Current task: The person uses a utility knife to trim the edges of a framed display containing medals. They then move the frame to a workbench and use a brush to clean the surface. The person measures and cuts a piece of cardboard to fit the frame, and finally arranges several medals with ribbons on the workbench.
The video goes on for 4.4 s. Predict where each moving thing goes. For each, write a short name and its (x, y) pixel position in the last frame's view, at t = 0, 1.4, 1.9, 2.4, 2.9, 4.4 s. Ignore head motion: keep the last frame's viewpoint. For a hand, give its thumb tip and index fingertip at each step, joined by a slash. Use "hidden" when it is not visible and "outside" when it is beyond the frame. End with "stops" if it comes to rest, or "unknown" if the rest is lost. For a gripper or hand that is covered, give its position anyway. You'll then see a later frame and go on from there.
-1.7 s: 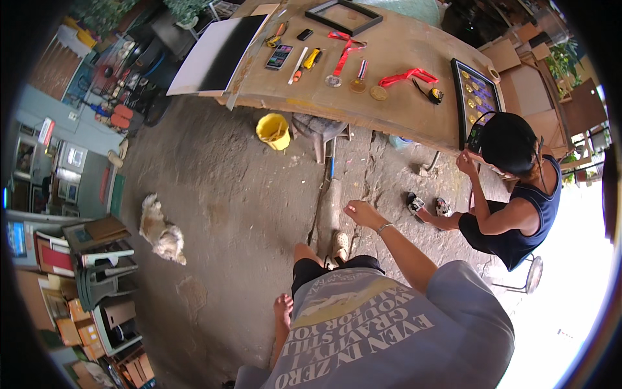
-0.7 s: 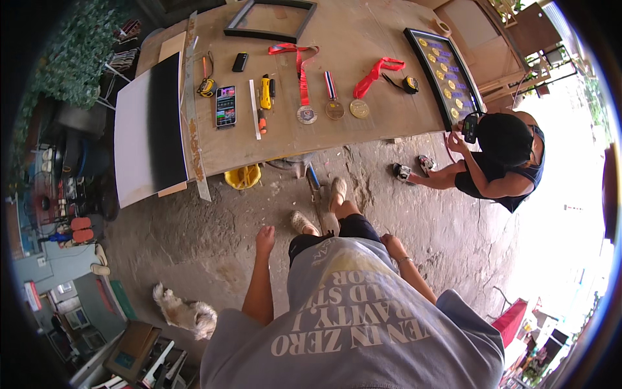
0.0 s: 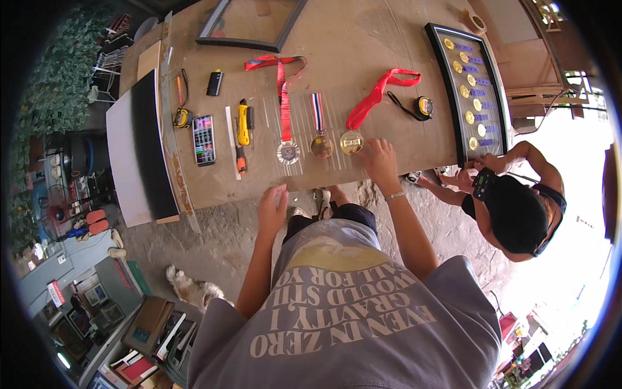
yellow and black tape measure: (423, 107) (423, 107) (423, 107) (423, 107) (423, 107) (379, 162)
left hand: (288, 193)/(285, 185) (330, 159)/(318, 139) (330, 161)/(318, 138) (326, 169)/(315, 140) (327, 163)/(319, 140) (350, 173)/(352, 163)
right hand: (362, 155)/(370, 144) (353, 159)/(358, 137) (353, 158)/(358, 137) (335, 132)/(327, 115) (334, 135)/(322, 117) (378, 167)/(376, 142)

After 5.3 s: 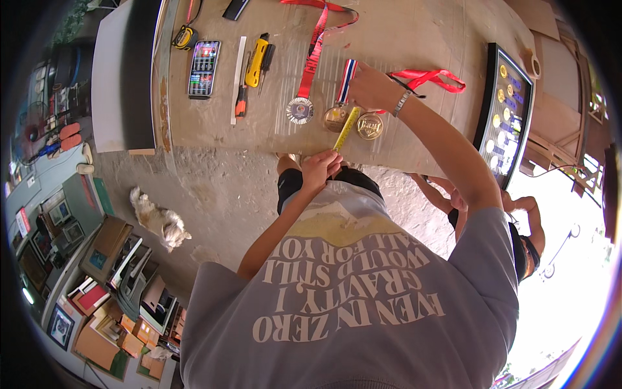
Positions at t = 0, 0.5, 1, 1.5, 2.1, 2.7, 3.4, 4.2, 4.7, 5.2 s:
silver medal with red printed ribbon: (299, 110) (299, 110) (299, 110) (299, 110) (299, 110) (302, 109) (301, 109) (301, 109) (299, 110) (328, 123)
yellow and black tape measure: (363, 95) (356, 85) (354, 83) (353, 84) (353, 83) (362, 135) (334, 125) (437, 131) (432, 137) (432, 137)
left hand: (333, 153)/(335, 153) (331, 147)/(332, 148) (328, 132)/(331, 113) (331, 134)/(335, 115) (329, 133)/(332, 116) (301, 132)/(295, 115) (304, 142)/(300, 128) (301, 121)/(289, 102) (303, 119)/(289, 98) (324, 122)/(318, 118)
right hand: (358, 101)/(364, 99) (353, 90)/(355, 89) (354, 89)/(355, 88) (350, 86)/(355, 86) (348, 85)/(356, 86) (360, 112)/(358, 116) (337, 105)/(331, 109) (428, 116)/(444, 119) (358, 131)/(380, 121) (357, 125)/(363, 119)

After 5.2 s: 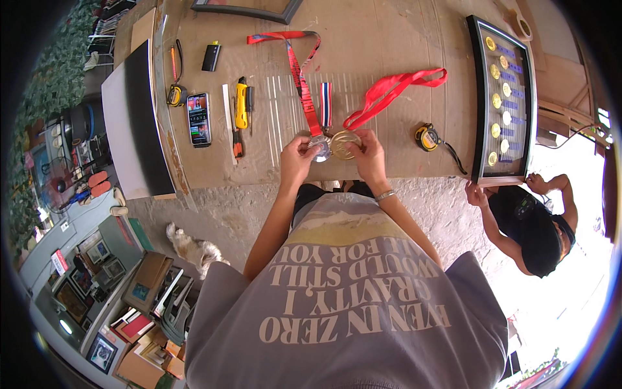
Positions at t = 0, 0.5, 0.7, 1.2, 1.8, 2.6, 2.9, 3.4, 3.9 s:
silver medal with red printed ribbon: (319, 148) (322, 143) (324, 143) (334, 140) (415, 11) (403, 49) stops
gold medal with red ribbon: (345, 145) (328, 143) (328, 143) (336, 143) (414, 11) (400, 52) stops
clear plastic sheet: (322, 123) (322, 123) (322, 123) (322, 123) (322, 123) (324, 124) (323, 123) (306, 132) (257, 234)
left hand: (317, 147)/(312, 143) (321, 145)/(314, 135) (323, 144)/(317, 137) (318, 137)/(315, 134) (272, 159)/(269, 156) (281, 135)/(267, 135) (277, 134)/(276, 134) (252, 172)/(254, 155) (206, 238)/(211, 219)
right hand: (348, 143)/(354, 135) (330, 150)/(341, 135) (327, 150)/(340, 136) (335, 138)/(337, 127) (404, 7)/(415, 0) (366, 136)/(382, 129) (369, 134)/(381, 130) (366, 137)/(358, 123) (342, 206)/(334, 202)

